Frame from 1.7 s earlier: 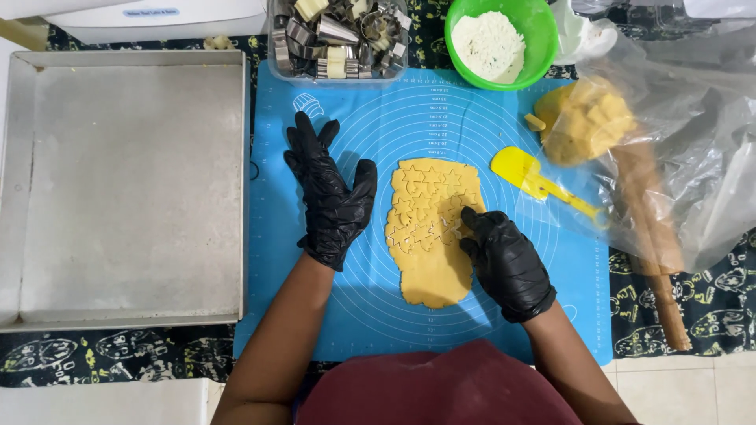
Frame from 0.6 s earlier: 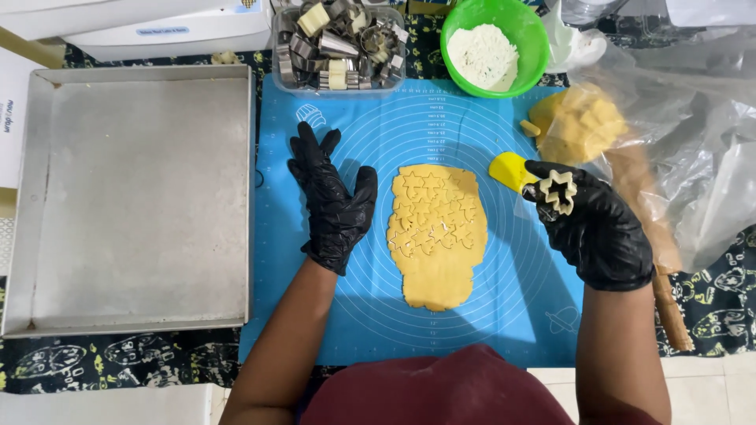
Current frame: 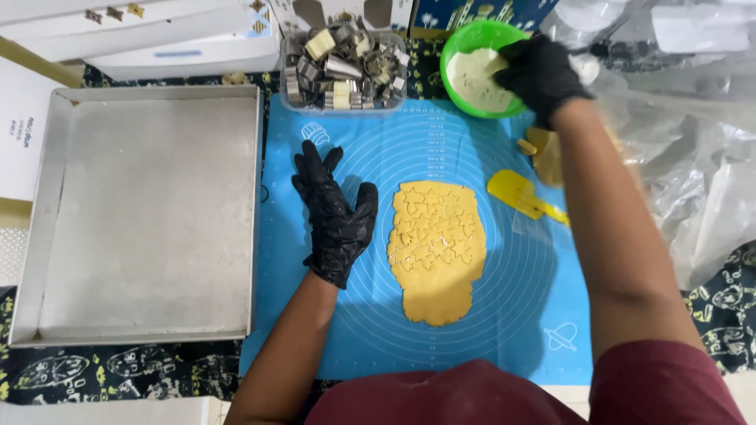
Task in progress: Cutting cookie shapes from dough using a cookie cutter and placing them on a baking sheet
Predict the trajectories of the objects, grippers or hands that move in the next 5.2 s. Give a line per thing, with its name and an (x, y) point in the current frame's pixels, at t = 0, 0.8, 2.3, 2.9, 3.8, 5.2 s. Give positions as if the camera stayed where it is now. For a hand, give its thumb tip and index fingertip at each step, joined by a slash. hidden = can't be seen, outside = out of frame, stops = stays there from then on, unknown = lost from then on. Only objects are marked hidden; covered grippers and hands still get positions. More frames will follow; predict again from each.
cream star-shaped cookie cutter: (499, 68) (453, 208) (412, 288) (414, 287) (442, 280) (438, 281)
left hand: (368, 186)/(308, 149) (376, 183)/(322, 154) stops
right hand: (495, 79)/(500, 52) (486, 201)/(474, 176) (408, 298)/(412, 276) (405, 297)/(408, 270) (435, 293)/(448, 264) (430, 298)/(441, 262)

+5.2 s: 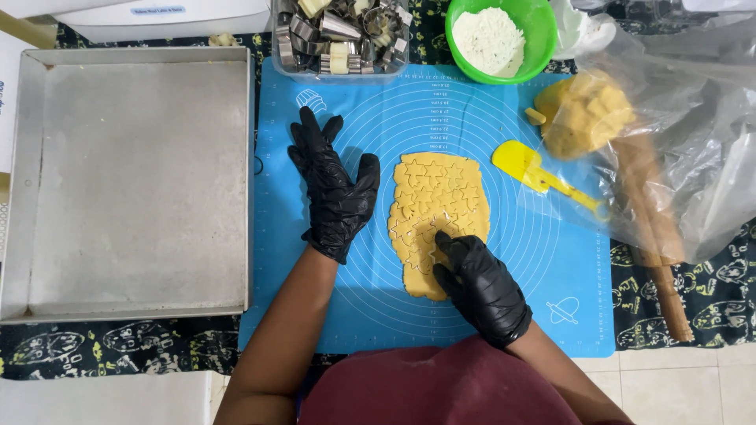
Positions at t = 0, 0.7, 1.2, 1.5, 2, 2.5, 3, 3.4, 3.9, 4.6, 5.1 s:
cream star-shaped cookie cutter: (441, 256) (509, 230) (465, 251) (463, 251) (461, 251) (462, 248) (508, 237) (467, 264) (434, 291) stops
right hand: (432, 273)/(444, 237) (503, 244)/(523, 207) (458, 262)/(472, 229) (455, 264)/(469, 232) (456, 263)/(466, 236) (456, 260)/(470, 235) (507, 247)/(520, 214) (470, 284)/(484, 241) (443, 296)/(426, 263) (445, 302)/(433, 268) (440, 300)/(431, 273)

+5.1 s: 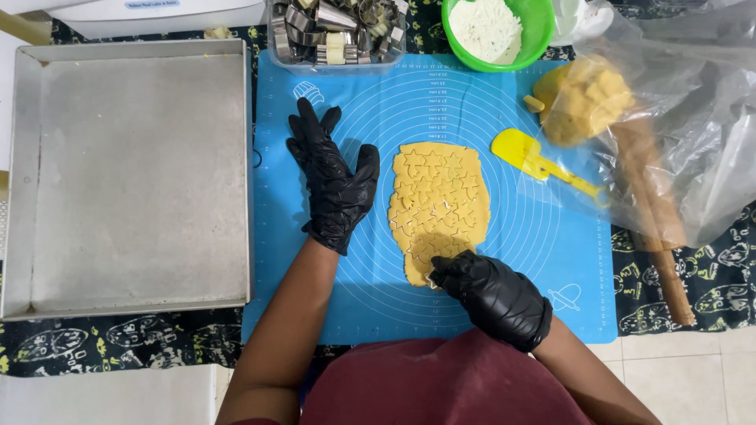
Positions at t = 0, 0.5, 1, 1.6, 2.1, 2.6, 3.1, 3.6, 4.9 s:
cream star-shaped cookie cutter: (433, 281) (433, 281) (434, 282) (438, 281) (504, 233) (478, 212) (454, 212) (450, 215) (485, 190)
star-shaped dough cookie: hidden hidden hidden hidden (508, 245) (479, 227) (465, 230) (451, 233) (311, 128)
left hand: (375, 154)/(309, 110) (372, 153)/(313, 108) (377, 152)/(325, 114) (378, 152)/(313, 110) (374, 150)/(322, 109) (435, 202)/(455, 173) (441, 208)/(469, 185) (454, 236)/(468, 200) (320, 160)/(314, 113)
right hand: (441, 288)/(431, 262) (443, 291)/(430, 272) (443, 287)/(431, 273) (447, 286)/(434, 262) (526, 242)/(525, 231) (494, 219)/(501, 202) (476, 201)/(484, 185) (481, 194)/(488, 180) (501, 200)/(514, 177)

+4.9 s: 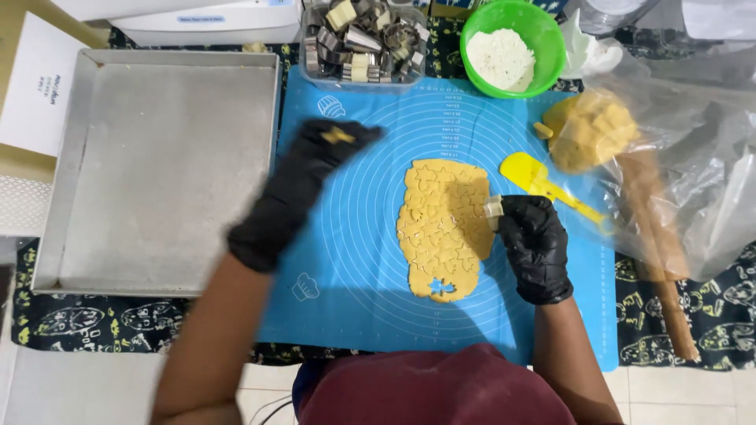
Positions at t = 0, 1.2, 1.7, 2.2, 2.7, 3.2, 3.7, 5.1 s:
cream star-shaped cookie cutter: (494, 208) (502, 205) (505, 203) (515, 198) (510, 197) (520, 181) (512, 49) (519, 45)
star-shaped dough cookie: (337, 136) (264, 88) stops
left hand: (342, 165)/(340, 123) (259, 69)/(256, 66) (236, 54)/(230, 51) (357, 137)/(342, 107) (405, 140)/(349, 120) (392, 147)/(346, 119) (383, 149)/(342, 114) (393, 170)/(354, 125)
right hand: (508, 218)/(522, 197) (512, 210)/(523, 193) (518, 210)/(521, 195) (521, 200)/(520, 185) (505, 200)/(506, 183) (517, 173)/(523, 168) (510, 45)/(522, 47) (523, 278)/(510, 259)

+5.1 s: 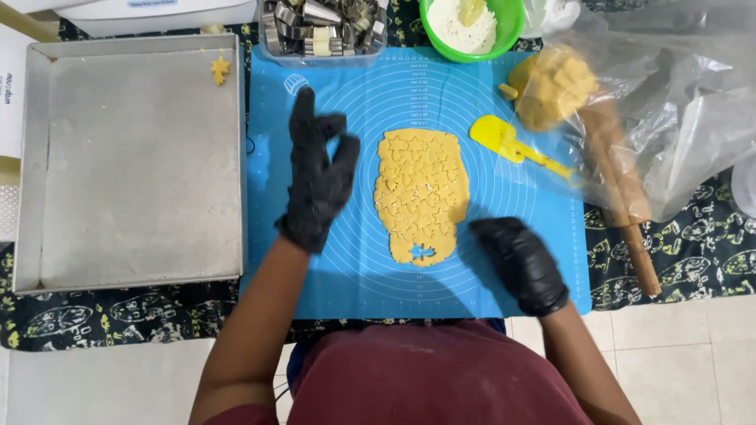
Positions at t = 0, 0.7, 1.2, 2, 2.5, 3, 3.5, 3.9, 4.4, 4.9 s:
yellow spatula: (513, 148) (513, 148) (518, 143) (521, 161) (482, 142) (483, 154) (481, 153) (493, 156) stops
left hand: (356, 142)/(310, 99) (375, 143)/(354, 108) (371, 143)/(354, 114) (383, 142)/(347, 105) (427, 131)/(379, 70) (433, 129)/(384, 69) (439, 130)/(388, 71) (440, 129)/(388, 69) (475, 126)/(437, 68) (467, 122)/(435, 53)
right hand: (492, 237)/(479, 220) (544, 175)/(558, 130) (534, 168)/(545, 152) (524, 176)/(528, 155) (493, 153)/(504, 140) (493, 160)/(501, 145) (495, 157)/(497, 144) (509, 160)/(513, 149) stops

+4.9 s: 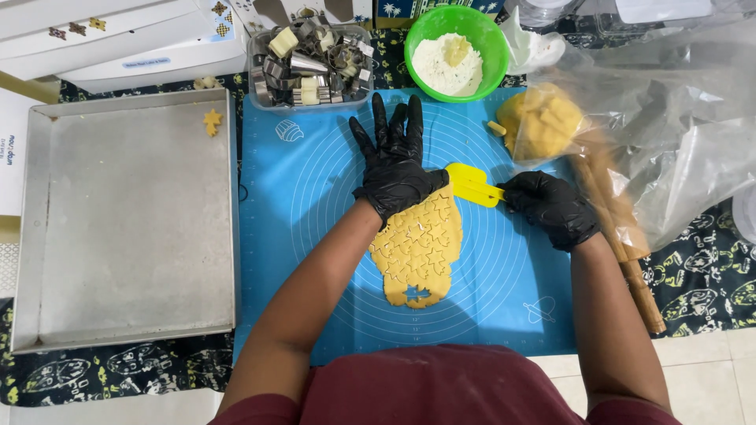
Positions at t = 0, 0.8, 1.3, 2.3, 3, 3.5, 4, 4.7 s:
yellow spatula: (488, 194) (492, 187) (496, 164) (477, 181) (472, 178) (472, 180) stops
small dough scrap: hidden (447, 177) (440, 160) stops
left hand: (450, 170)/(417, 102) (413, 151)/(386, 104) (412, 171)/(405, 139) (426, 182)/(387, 119) (417, 178)/(381, 117) (415, 181)/(378, 118) (420, 179)/(384, 119) (426, 185)/(390, 117)
right hand: (503, 192)/(508, 187) (506, 190)/(511, 186) (518, 184)/(522, 169) (498, 185)/(501, 161) (490, 178)/(484, 159) (491, 184)/(484, 160) (484, 182)/(478, 168) (481, 175)/(473, 169)

